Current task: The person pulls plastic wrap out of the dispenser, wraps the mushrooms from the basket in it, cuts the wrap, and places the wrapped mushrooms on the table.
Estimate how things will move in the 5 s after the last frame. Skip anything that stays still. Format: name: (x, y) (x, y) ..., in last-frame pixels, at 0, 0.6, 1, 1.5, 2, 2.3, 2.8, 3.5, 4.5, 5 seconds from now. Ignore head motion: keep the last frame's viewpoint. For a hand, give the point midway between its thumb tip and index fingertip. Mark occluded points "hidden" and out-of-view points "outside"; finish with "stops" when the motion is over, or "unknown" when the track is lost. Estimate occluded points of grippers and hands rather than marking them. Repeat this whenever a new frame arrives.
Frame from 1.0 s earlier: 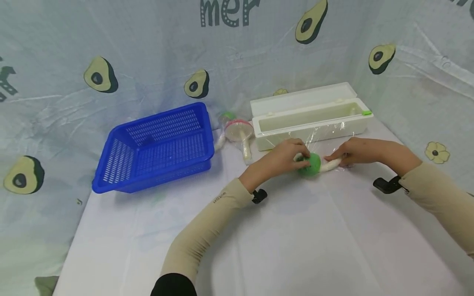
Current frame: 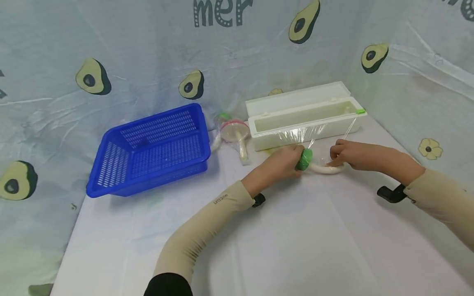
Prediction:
green-capped toy mushroom: (313, 164) (308, 160) (308, 160) (309, 142) (304, 122) (304, 122) (306, 100) (310, 96) (306, 155) (306, 144)
sheet of clear plastic wrap: (315, 143) (316, 143) (313, 144) (316, 137) (318, 118) (318, 118) (321, 98) (324, 96) (315, 148) (311, 141)
left hand: (298, 162) (296, 161) (296, 160) (299, 145) (298, 124) (298, 125) (297, 102) (301, 97) (279, 137) (264, 129)
right hand: (334, 163) (330, 167) (327, 163) (335, 139) (334, 119) (334, 111) (338, 91) (342, 84) (331, 156) (327, 144)

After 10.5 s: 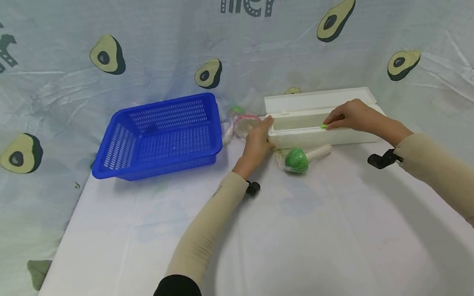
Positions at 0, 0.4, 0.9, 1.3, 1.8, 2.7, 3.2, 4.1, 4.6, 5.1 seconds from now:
green-capped toy mushroom: (304, 158) (304, 158) (304, 158) (304, 158) (304, 158) (316, 170) (308, 166) (319, 165) (319, 170) (310, 168)
sheet of clear plastic wrap: (304, 155) (304, 155) (304, 155) (304, 155) (304, 155) (319, 168) (324, 161) (333, 170) (332, 175) (318, 171)
left hand: (269, 132) (275, 129) (273, 128) (273, 130) (267, 131) (276, 136) (292, 136) (294, 176) (289, 176) (273, 155)
right hand: (322, 128) (302, 131) unknown

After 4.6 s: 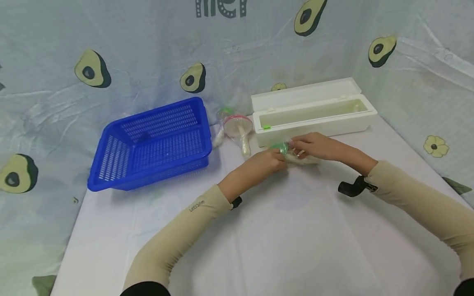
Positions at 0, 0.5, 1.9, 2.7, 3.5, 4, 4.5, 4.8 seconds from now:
sheet of clear plastic wrap: (290, 152) (280, 151) (283, 153) (290, 158) (297, 156) stops
left hand: (279, 170) (262, 151) (274, 150) (276, 151) (291, 151) (292, 155) stops
right hand: (285, 147) (282, 151) (281, 151) (287, 141) (304, 159) (299, 173) stops

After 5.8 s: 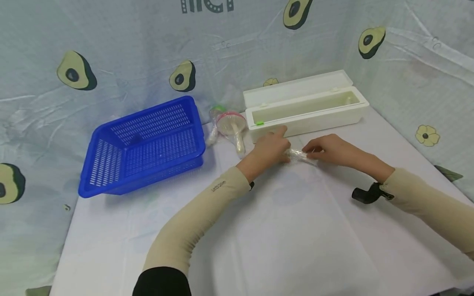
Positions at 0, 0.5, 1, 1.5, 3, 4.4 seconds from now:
green-capped toy mushroom: (293, 153) (297, 155) (297, 154) (294, 151) (290, 151) (303, 150)
left hand: (286, 156) (286, 154) (287, 153) (284, 150) (286, 152) (297, 157)
right hand: (302, 155) (305, 154) (303, 153) (302, 158) (292, 150) (309, 152)

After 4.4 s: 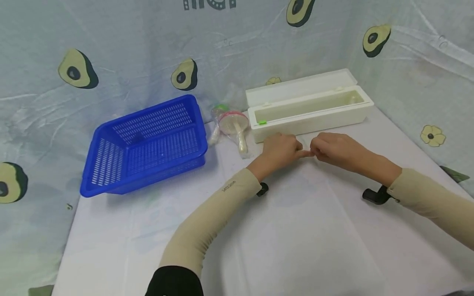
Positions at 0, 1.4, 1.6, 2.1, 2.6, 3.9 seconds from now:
green-capped toy mushroom: (306, 150) (296, 155) (297, 156) (291, 152) (291, 152) hidden
sheet of clear plastic wrap: (306, 148) (299, 155) (300, 154) (297, 151) (297, 152) hidden
left hand: (300, 157) (296, 157) (296, 154) (276, 143) (268, 149) unknown
right hand: (313, 152) (306, 159) stops

